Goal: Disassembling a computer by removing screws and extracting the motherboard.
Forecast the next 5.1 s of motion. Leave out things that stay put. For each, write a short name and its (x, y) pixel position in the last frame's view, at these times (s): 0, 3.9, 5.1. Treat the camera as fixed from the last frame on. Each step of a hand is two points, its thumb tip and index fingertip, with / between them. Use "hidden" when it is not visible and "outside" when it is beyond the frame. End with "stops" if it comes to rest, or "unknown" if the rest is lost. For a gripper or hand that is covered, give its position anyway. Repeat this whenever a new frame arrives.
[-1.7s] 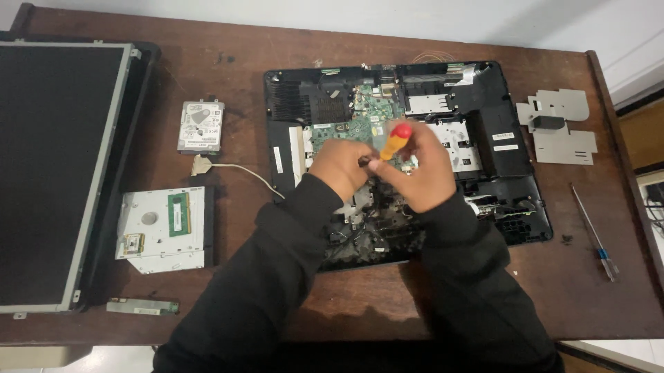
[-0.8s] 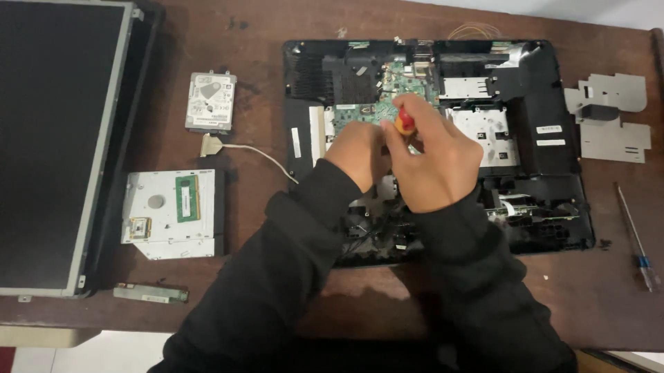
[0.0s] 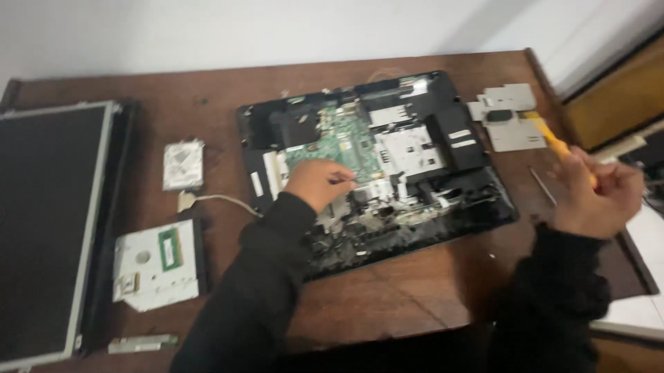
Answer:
orange and red screwdriver: (564, 154) hidden (616, 224)
green RAM module: (170, 249) (201, 238) (333, 158)
left hand: (355, 184)/(353, 180) (203, 252)/(182, 233) (336, 162)/(328, 153)

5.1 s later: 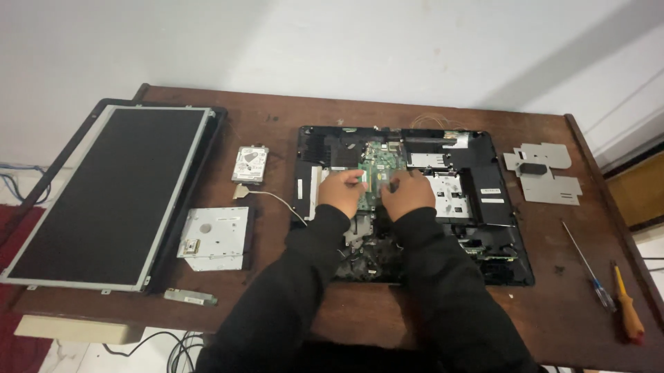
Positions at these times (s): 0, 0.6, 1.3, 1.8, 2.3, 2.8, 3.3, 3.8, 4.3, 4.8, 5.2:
green RAM module: (365, 181) (368, 183) (378, 181) (382, 180) (384, 181) stops
left hand: (367, 186)/(363, 177) (370, 187)/(364, 176) (380, 188)/(377, 182) (380, 187)/(375, 174) (378, 186)/(376, 178) (374, 185)/(379, 185) (377, 186)/(379, 190) (384, 187)/(380, 186) (384, 178)/(375, 179) (382, 176)/(377, 188) (381, 177)/(374, 183)
right hand: (381, 188)/(394, 185) (392, 186)/(400, 175) stops

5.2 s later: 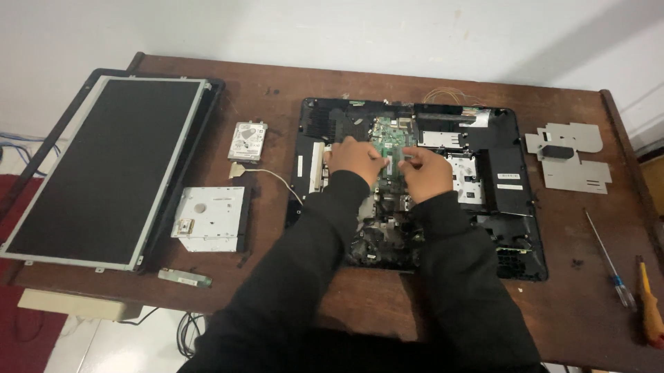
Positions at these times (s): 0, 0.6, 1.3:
left hand: (385, 157)/(377, 164) (386, 159)/(369, 155) (353, 238)/(355, 219)
right hand: (403, 166)/(405, 154) (405, 167)/(408, 154) (397, 184)/(387, 172)

